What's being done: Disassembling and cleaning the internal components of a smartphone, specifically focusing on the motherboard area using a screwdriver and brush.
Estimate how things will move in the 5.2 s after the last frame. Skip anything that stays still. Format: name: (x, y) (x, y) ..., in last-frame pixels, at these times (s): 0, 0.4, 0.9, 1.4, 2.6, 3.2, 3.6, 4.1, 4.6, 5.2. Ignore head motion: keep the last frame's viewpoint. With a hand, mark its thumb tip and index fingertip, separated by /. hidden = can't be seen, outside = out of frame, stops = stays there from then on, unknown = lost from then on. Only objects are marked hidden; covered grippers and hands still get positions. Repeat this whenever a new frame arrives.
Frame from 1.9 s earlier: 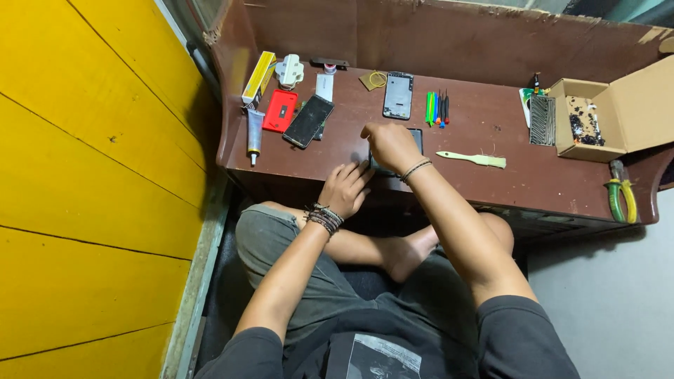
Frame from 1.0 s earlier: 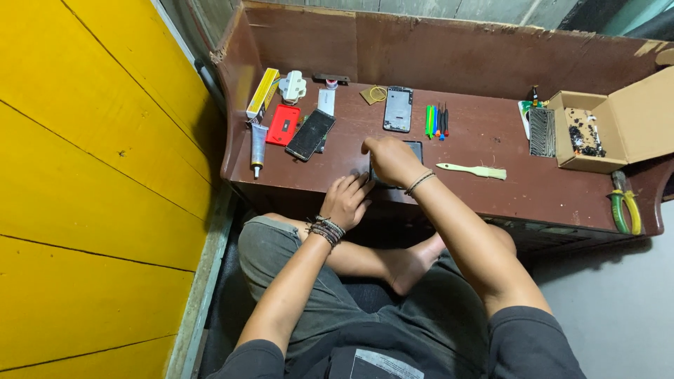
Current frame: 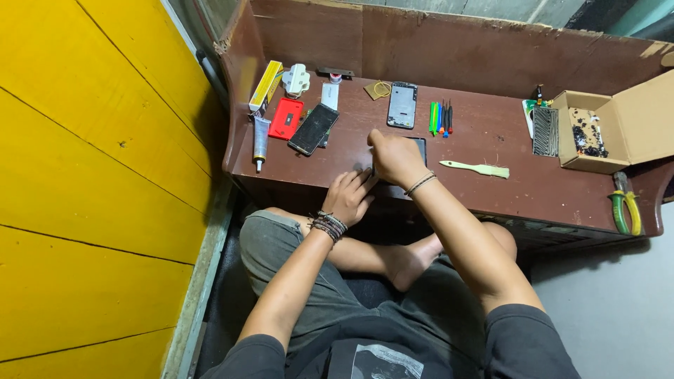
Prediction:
small black screwdriver with purple cap: (373, 154) (373, 154) (373, 156) (376, 155) (440, 170) (447, 175) (446, 174) (437, 169) (407, 149) (402, 148)
left hand: (371, 194)/(375, 178) (369, 194)/(373, 179) (371, 194)/(374, 178) (370, 192)/(373, 178) (392, 168)/(390, 157) (422, 162)/(416, 160) (419, 165)/(415, 162) (374, 161)/(372, 146) (375, 170)/(372, 153) (376, 171)/(373, 155)
right hand: (376, 156)/(377, 145) (373, 155)/(374, 139) (376, 157)/(378, 148) (379, 159)/(380, 149) (444, 170)/(446, 168) (450, 175)/(453, 174) (450, 175)/(454, 173) (441, 169)/(443, 166) (409, 153)/(407, 144) (406, 150)/(401, 142)

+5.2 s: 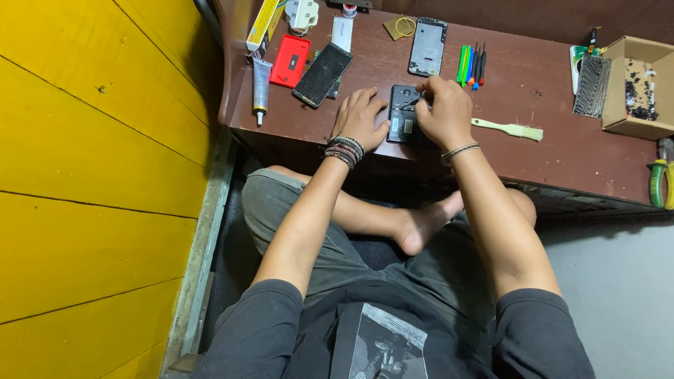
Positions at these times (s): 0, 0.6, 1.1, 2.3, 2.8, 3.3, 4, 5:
small black screwdriver with purple cap: (420, 99) (406, 96) (396, 95) (392, 99) (399, 99) (397, 100) (399, 99) (404, 98)
right hand: (424, 102)/(419, 93) (407, 85)/(407, 82) (398, 91)/(401, 86) (396, 99)/(396, 90) (402, 89)/(405, 87) (399, 100)/(396, 91) (405, 89)/(407, 87) (403, 98)/(407, 89)

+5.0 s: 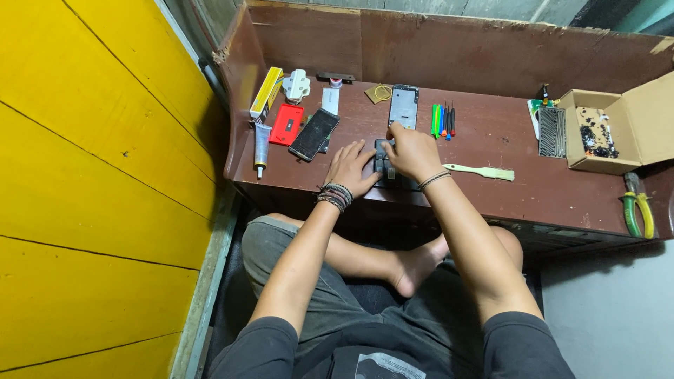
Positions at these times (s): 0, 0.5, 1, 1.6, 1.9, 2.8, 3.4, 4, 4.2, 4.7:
small black screwdriver with purple cap: (390, 146) (390, 149) (391, 148) (403, 145) (411, 152) (411, 157) (412, 158) (411, 159) (410, 160) (399, 154)
right hand: (389, 147)/(392, 139) (392, 148)/(389, 137) (396, 149)/(389, 139) (404, 149)/(403, 144) (412, 155)/(409, 149) (410, 162)/(407, 155) (412, 162)/(407, 156) (410, 163)/(406, 156) (410, 163)/(407, 156) (403, 155)/(400, 155)

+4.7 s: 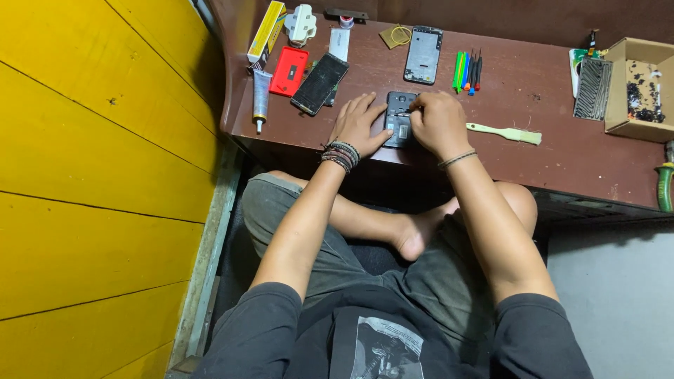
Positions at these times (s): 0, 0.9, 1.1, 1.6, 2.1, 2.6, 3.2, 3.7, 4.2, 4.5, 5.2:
right hand: (418, 111)/(414, 111) (418, 105)/(415, 98) (422, 105)/(420, 96) (420, 106)/(418, 97) (411, 95)/(407, 88) (417, 102)/(406, 91) (422, 100)/(414, 91) stops

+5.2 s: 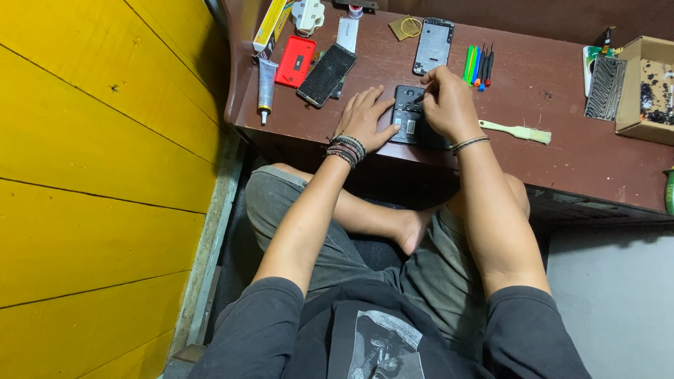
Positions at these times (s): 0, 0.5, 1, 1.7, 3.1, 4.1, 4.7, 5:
small black screwdriver with purple cap: (421, 96) (421, 96) (420, 95) (421, 96) (441, 99) (421, 99) (417, 94) (417, 94)
right hand: (434, 94)/(427, 84) (434, 95)/(427, 83) (422, 92)/(422, 88) (421, 100)/(423, 90) (456, 98)/(449, 90) (435, 97)/(428, 89) (430, 93)/(421, 84) (430, 94)/(420, 84)

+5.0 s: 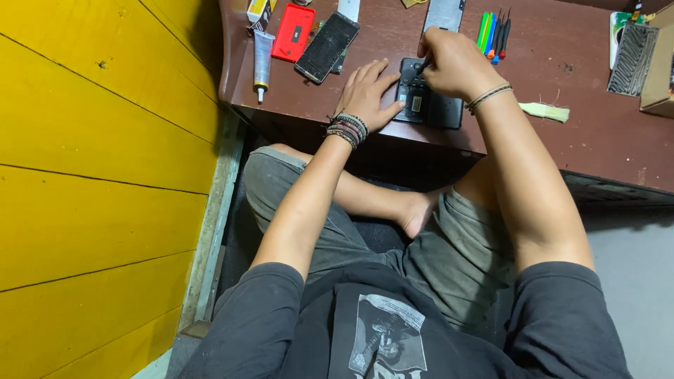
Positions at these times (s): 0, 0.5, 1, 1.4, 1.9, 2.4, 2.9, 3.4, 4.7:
small black screwdriver with purple cap: (423, 65) (419, 70) (452, 72) (449, 73) (445, 74) (434, 69) (435, 73) (435, 73) (448, 73)
right hand: (437, 65)/(427, 54) (432, 64)/(420, 60) (465, 70)/(459, 62) (462, 71)/(456, 64) (458, 72)/(451, 66) (438, 58)/(436, 56) (442, 68)/(434, 65) (440, 68)/(434, 65) (460, 70)/(454, 62)

